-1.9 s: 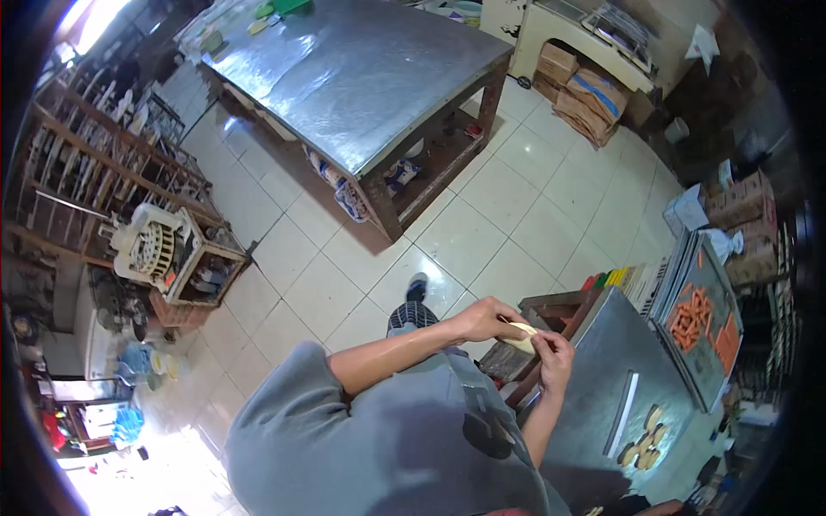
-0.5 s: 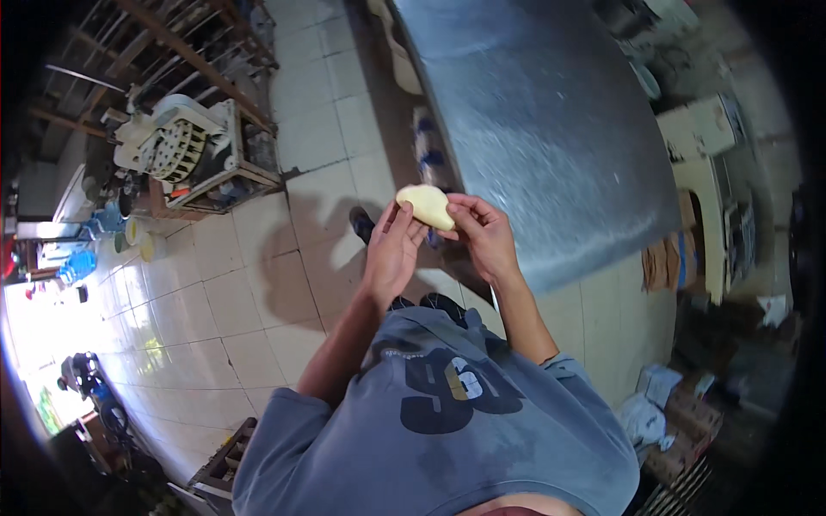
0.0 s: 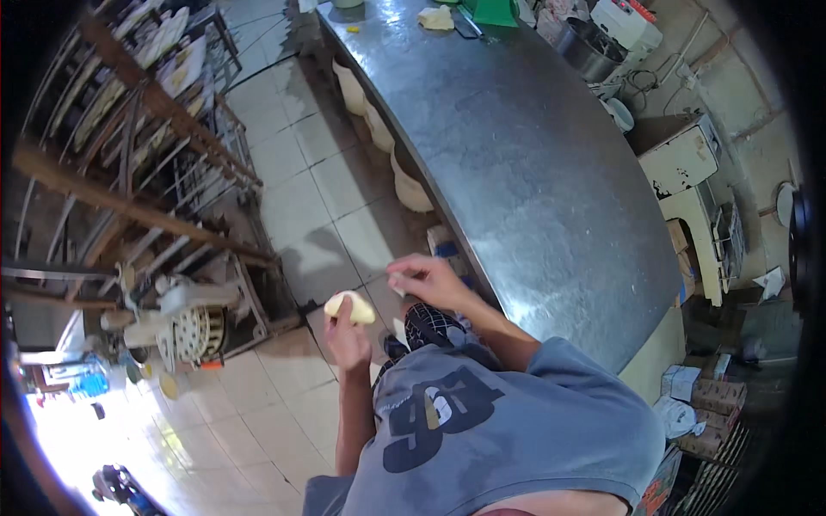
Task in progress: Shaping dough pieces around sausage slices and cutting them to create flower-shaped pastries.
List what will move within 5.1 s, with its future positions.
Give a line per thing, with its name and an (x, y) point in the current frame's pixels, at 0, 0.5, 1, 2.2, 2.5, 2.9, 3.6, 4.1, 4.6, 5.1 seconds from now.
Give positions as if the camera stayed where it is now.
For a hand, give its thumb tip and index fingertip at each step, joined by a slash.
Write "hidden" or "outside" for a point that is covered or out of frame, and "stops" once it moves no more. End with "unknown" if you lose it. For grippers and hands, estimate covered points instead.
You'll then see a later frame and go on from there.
sausage-filled dough piece: (350, 307) (301, 240) (302, 212) (392, 485) (476, 495) (525, 507) outside stops
metal dough scraper: (466, 23) (466, 23) (493, 55) (352, 440) (329, 492) outside outside outside outside outside
left hand: (345, 300)/(340, 292) (292, 229)/(288, 233) (297, 204)/(294, 209) (398, 491)/(395, 487) (478, 500)/(477, 496) (533, 511)/(529, 505) outside outside stops
right hand: (398, 277)/(394, 267) (472, 49)/(483, 46) (503, 61)/(511, 61) (282, 428)/(280, 424) (341, 511)/(342, 510) outside outside outside outside outside

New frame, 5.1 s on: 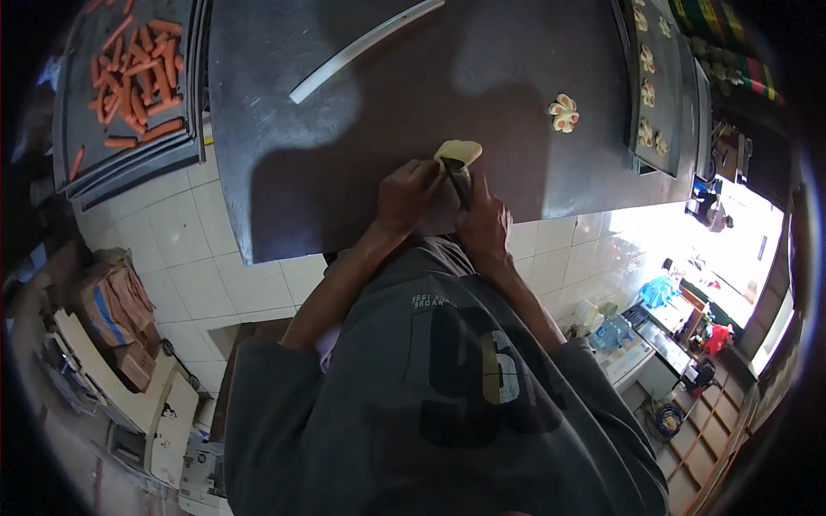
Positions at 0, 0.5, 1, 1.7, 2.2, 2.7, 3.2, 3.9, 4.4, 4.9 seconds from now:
metal dough scraper: (458, 182) (444, 179) (437, 172) (459, 182) (482, 185) (482, 177) (489, 209) (516, 201) (488, 178) (478, 174)
left hand: (440, 176)/(434, 165) (431, 182)/(428, 172) (433, 176)/(428, 160) (435, 172)/(427, 163) (452, 171)/(440, 151) (451, 172)/(445, 157) (480, 194)/(486, 178) (433, 183)/(420, 161) (451, 174)/(441, 156) (449, 176)/(440, 153)
right hand: (467, 206)/(470, 179) (455, 200)/(456, 172) (449, 194)/(448, 164) (467, 208)/(475, 179) (487, 206)/(496, 182) (486, 195)/(493, 178) (497, 211)/(513, 183) (511, 200)/(527, 181) (482, 192)/(494, 188) (478, 187)/(482, 169)

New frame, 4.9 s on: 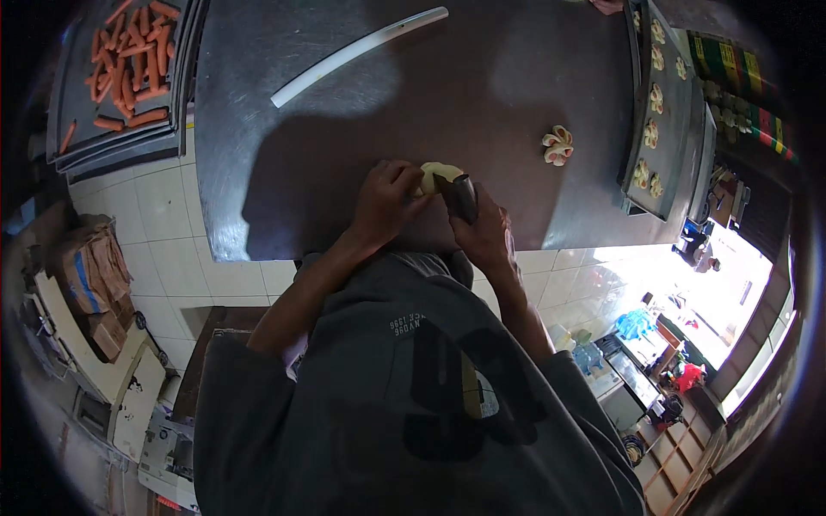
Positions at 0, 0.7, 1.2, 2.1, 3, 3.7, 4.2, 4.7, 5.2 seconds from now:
metal dough scraper: (457, 199) (448, 200) (462, 245) (446, 204) (449, 233) (477, 208) (469, 198) (456, 188) (477, 234)
left hand: (427, 196)/(421, 172) (424, 199)/(423, 185) (421, 197)/(416, 176) (421, 193)/(418, 181) (412, 190)/(411, 175) (439, 187)/(436, 168) stops
right hand: (454, 212)/(462, 194) (444, 216)/(453, 182) (459, 258)/(468, 230) (441, 216)/(450, 200) (451, 246)/(456, 232) (471, 220)/(479, 212) (466, 211)/(473, 201) (457, 207)/(461, 178) (477, 249)/(478, 234)

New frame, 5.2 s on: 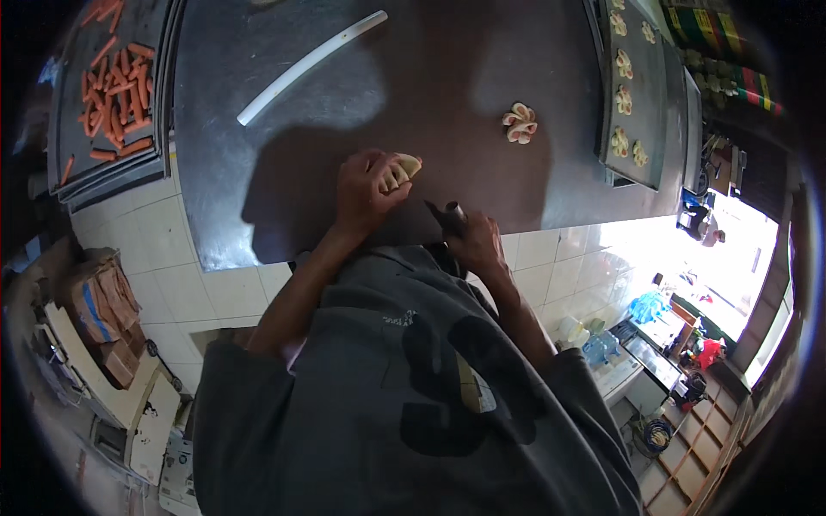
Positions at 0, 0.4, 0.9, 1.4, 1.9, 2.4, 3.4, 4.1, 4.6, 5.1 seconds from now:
sausage-filled dough piece: (399, 170) (409, 164) (409, 164) (411, 164) (387, 171) (386, 164) (377, 164) (382, 166) (374, 166) (380, 159)
metal dough scraper: (447, 219) (442, 176) (436, 173) (430, 170) (491, 220) (530, 182) (538, 193) stops
left hand: (404, 180)/(397, 158) (415, 173)/(410, 158) (414, 174)/(413, 156) (409, 175)/(406, 159) (387, 186)/(370, 159) (350, 211)/(330, 196) (364, 175)/(352, 167) (366, 172)/(360, 162) (355, 169)/(346, 160) (362, 148)/(354, 141)
right hand: (451, 236)/(452, 221) (444, 191)/(450, 185) (439, 192)/(445, 180) (435, 193)/(437, 178) (475, 208)/(506, 183) (523, 156)/(558, 148) (387, 177)/(377, 161) (383, 181)/(377, 159) (381, 180)/(381, 157) (382, 182)/(386, 158)

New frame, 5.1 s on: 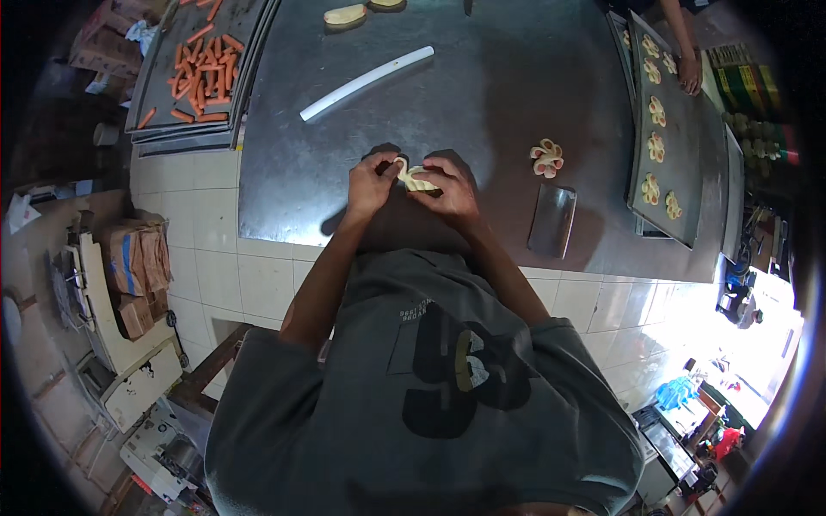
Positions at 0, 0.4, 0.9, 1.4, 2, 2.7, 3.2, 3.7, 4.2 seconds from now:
left hand: (400, 163)/(395, 157) (400, 163)/(400, 158) (401, 164)/(400, 158) (414, 195)/(404, 190) (409, 190)/(399, 183) (398, 167)/(394, 160) (401, 174)/(396, 165) (396, 172)/(401, 160) (397, 172)/(393, 163)
right hand: (413, 196)/(420, 176) (438, 162)/(435, 153) (431, 172)/(427, 162) (428, 194)/(419, 173) (427, 195)/(419, 175) (414, 167)/(414, 157) (405, 160)/(404, 150) (448, 157)/(443, 150) (461, 173)/(460, 163)

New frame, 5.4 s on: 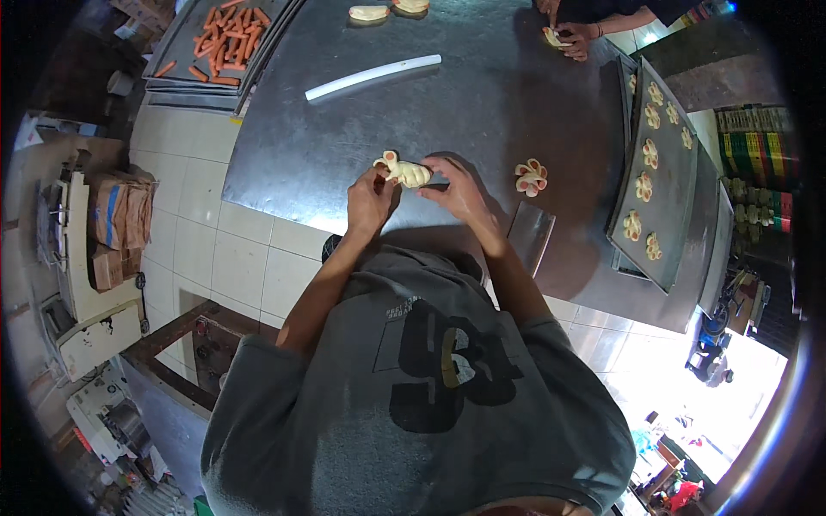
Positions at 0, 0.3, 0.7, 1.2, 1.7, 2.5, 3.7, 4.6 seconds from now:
left hand: (394, 181)/(384, 175) (396, 179)/(384, 175) (389, 182)/(380, 179) (382, 172)/(365, 166) (384, 174)/(377, 164) (385, 176)/(376, 166) (406, 173)/(402, 161) (395, 158)/(400, 155)

